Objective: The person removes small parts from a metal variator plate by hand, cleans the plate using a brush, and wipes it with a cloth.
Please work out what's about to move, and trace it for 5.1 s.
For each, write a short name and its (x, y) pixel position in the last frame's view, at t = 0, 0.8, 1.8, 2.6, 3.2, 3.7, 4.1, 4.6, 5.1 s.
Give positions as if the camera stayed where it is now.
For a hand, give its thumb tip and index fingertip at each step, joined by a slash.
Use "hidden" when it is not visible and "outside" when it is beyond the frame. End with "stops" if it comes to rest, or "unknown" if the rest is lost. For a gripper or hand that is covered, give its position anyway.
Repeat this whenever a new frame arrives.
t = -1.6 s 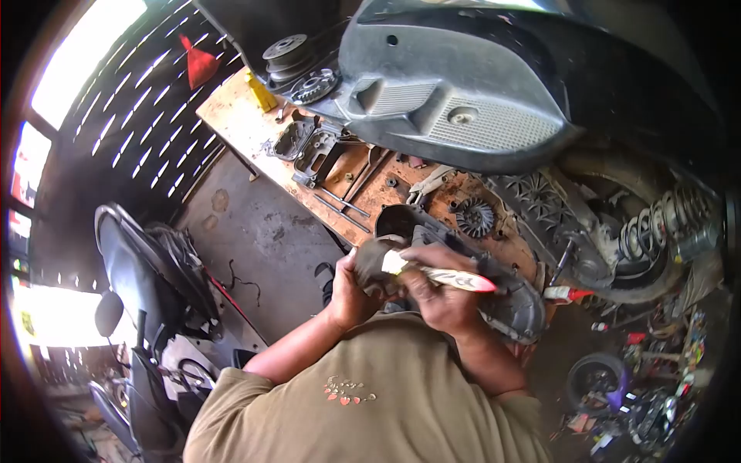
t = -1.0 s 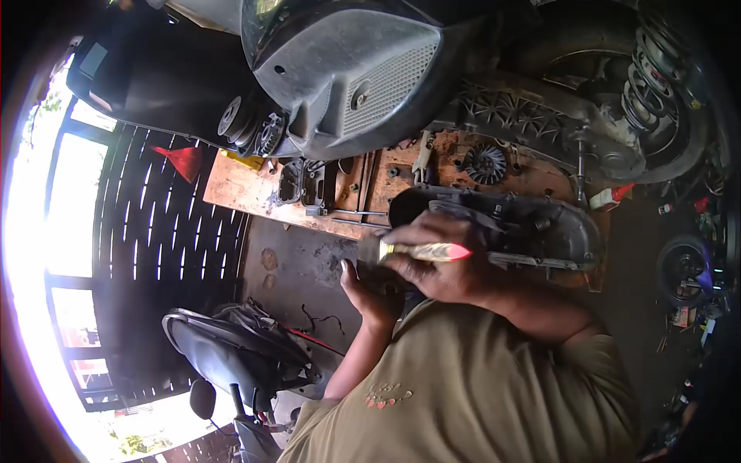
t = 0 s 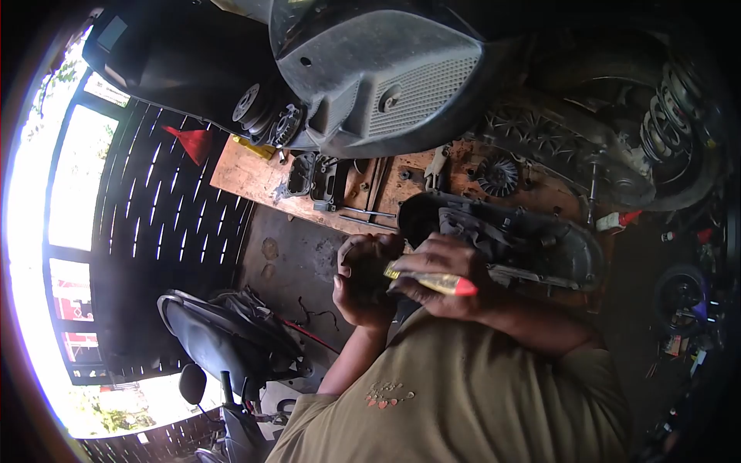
round metal variator plate: (365, 267) (344, 269) (362, 262) (370, 267) (380, 258) (391, 255) (393, 263) (386, 273) (360, 267)
yellow paintbrush with red tip: (423, 279) (435, 247) (407, 284) (429, 262) (426, 259) (442, 255) (394, 299) (418, 264) (437, 226)
left hand: (333, 283)/(363, 238) (307, 284)/(339, 239) (323, 269)/(368, 234) (332, 261)/(377, 238) (338, 251)/(378, 227) (354, 251)/(371, 225) (373, 260)/(383, 226) (343, 262)/(400, 240) (315, 263)/(361, 234)
right hand: (396, 290)/(401, 269) (401, 257)/(406, 244) (377, 279)/(377, 269) (395, 266)/(396, 260) (411, 258)/(414, 258) (408, 266)/(416, 264) (404, 289)/(396, 269) (402, 270)/(396, 264) (420, 228)/(416, 224)

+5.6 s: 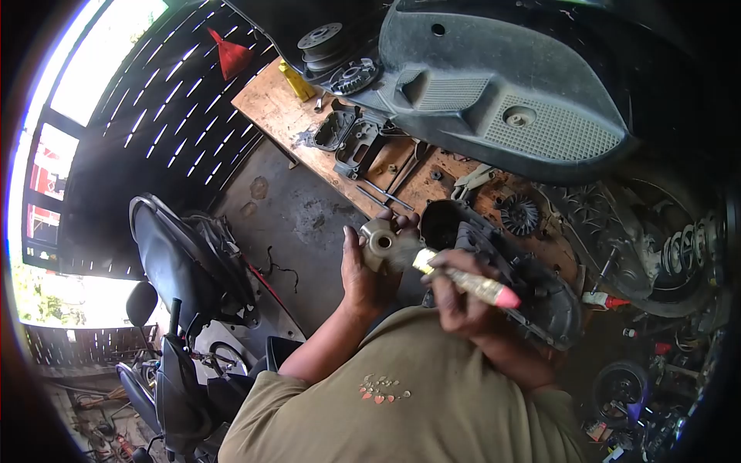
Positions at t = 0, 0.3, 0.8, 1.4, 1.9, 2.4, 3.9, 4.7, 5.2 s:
round metal variator plate: (382, 244) (374, 234) (388, 247) (397, 262) (396, 265) (396, 272) (391, 266) stops
yellow paintbrush with red tip: (455, 275) (464, 291) (476, 236) (471, 272) (472, 261) (467, 288) (443, 290) (475, 307) (442, 306)
left hand: (342, 227)/(391, 214) (333, 219)/(381, 203) (346, 222)/(400, 212) (356, 238)/(413, 236) (355, 236)/(408, 232) (326, 240)/(396, 247) (347, 229)/(421, 232) (338, 234)/(404, 229) (348, 240)/(407, 236)
right hand: (439, 273)/(436, 260) (438, 291)/(437, 279) (459, 232)/(456, 228) (451, 277)/(442, 264) (449, 256)/(452, 243) (451, 271)/(447, 266) (430, 284)/(427, 277) (457, 304)/(452, 295) (428, 302)/(419, 294)

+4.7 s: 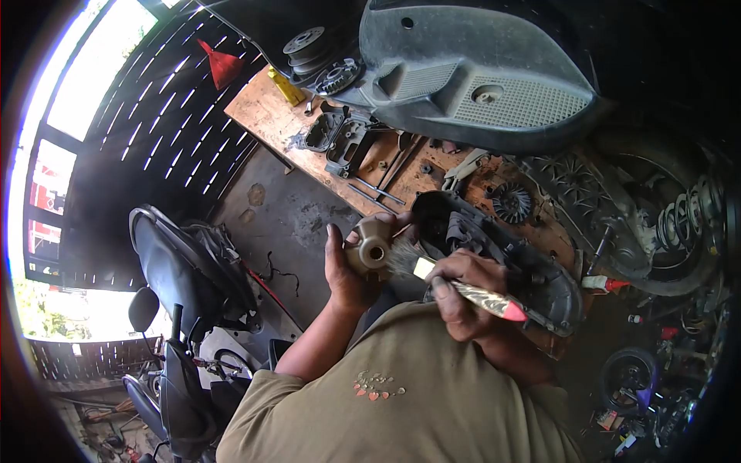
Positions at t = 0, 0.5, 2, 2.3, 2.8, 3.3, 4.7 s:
round metal variator plate: (374, 249) (379, 248) (373, 241) (373, 237) (375, 239) (388, 246) (400, 259)
yellow paintbrush with red tip: (460, 286) (427, 288) (426, 287) (444, 283) (458, 259) (500, 237) hidden
left hand: (324, 225)/(389, 217) (334, 230)/(392, 223) (337, 222)/(380, 208) (335, 221)/(378, 206) (337, 217)/(385, 207) (353, 218)/(400, 216) (372, 228)/(418, 232)
right hand: (440, 283)/(436, 275) (412, 283)/(403, 277) (404, 284)/(404, 275) (423, 277)/(418, 272) (440, 251)/(435, 244) (483, 232)/(472, 223) (509, 260)/(514, 252)

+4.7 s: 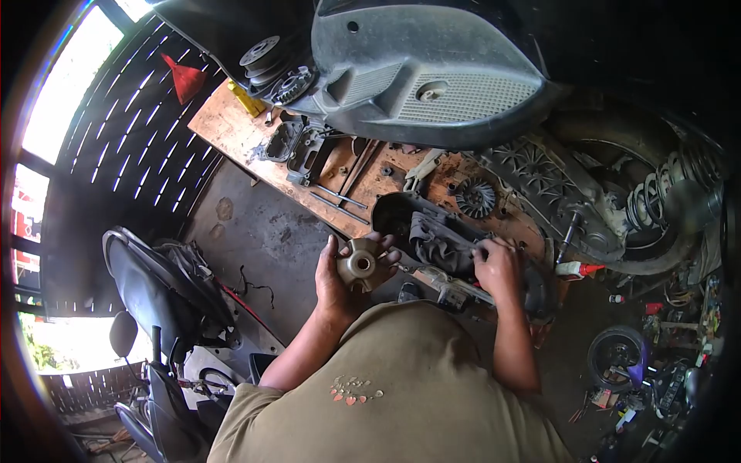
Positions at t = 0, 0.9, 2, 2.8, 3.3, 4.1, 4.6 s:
dark gray cloth: (445, 247) (433, 228) hidden (409, 232) (410, 212) (430, 194) (418, 191)
left hand: (330, 236)/(377, 235) (417, 281)/(438, 261) (359, 213)/(408, 220) (408, 257)/(413, 190) (417, 235)/(420, 209) (430, 254)/(448, 215) (416, 224)/(425, 204)
right hand: (476, 255)/(480, 246) (462, 198)/(456, 199) (383, 275)/(372, 257) (406, 252)/(414, 199) (419, 241)/(423, 187) (453, 194)/(446, 156) (427, 207)/(437, 158)

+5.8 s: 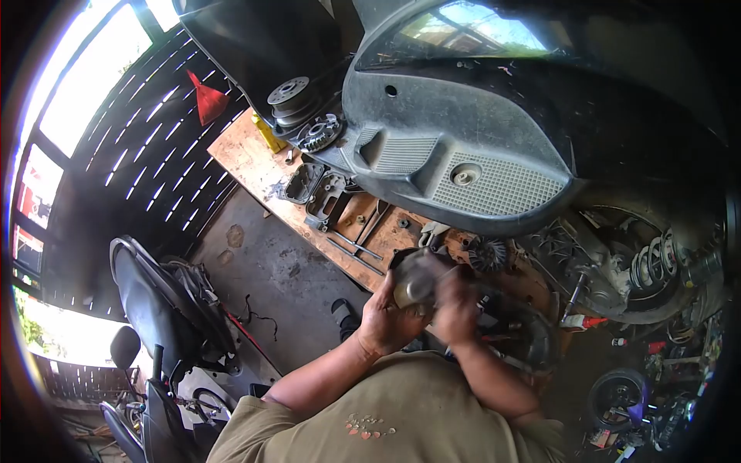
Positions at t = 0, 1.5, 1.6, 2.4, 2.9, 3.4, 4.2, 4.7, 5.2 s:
round metal variator plate: (410, 291) hidden hidden hidden (386, 286) (387, 285) (406, 294) (413, 302) (414, 304)
dark gray cloth: (432, 275) (405, 283) (405, 279) (399, 278) (432, 278) (425, 279) (435, 267) stops
left hand: (389, 271)/(428, 264) (379, 277)/(414, 270) (371, 276)/(406, 266) (361, 271)/(395, 261) (353, 273)/(398, 257) (355, 280)/(389, 256) (377, 303)/(392, 267) (391, 286)/(406, 291) (398, 297)/(414, 289)
right hand: (432, 281)/(424, 259) (393, 301)/(416, 256) (390, 311)/(408, 267) (391, 306)/(397, 270) (461, 248)/(431, 249) (423, 288)/(416, 271) (427, 271)/(421, 272) (430, 269)/(422, 272) (415, 276)/(411, 275)

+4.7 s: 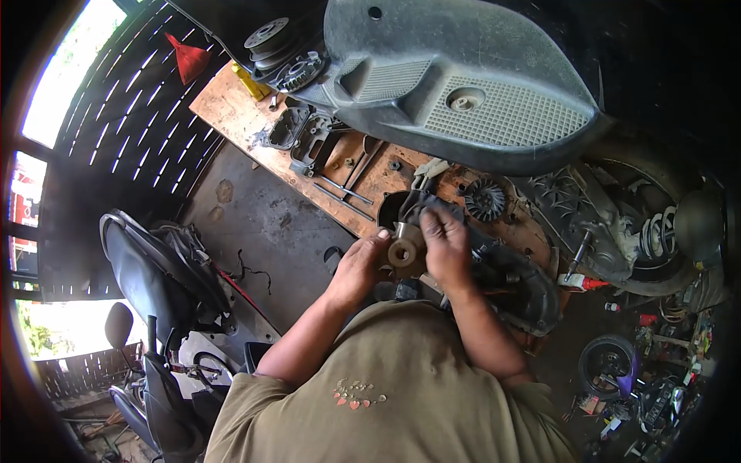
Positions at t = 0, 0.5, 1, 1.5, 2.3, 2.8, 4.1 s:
round metal variator plate: (404, 251) (406, 253) (393, 233) (406, 250) (406, 248) (388, 228) (375, 259)
dark gray cloth: (431, 212) (433, 214) (433, 221) (421, 218) (425, 229) (432, 222) (422, 227)
left hand: (380, 232)/(397, 238) (387, 245)/(405, 236) (376, 239)/(390, 221) (392, 265)/(400, 251) (398, 268)/(402, 252) (371, 242)/(380, 220) (349, 231)/(393, 232)
right hand: (423, 213)/(415, 218) (406, 221)/(403, 220) (429, 216)/(409, 200) (430, 212)/(420, 216) (423, 226)/(416, 222) (409, 231)/(407, 228) (384, 266)/(373, 244)

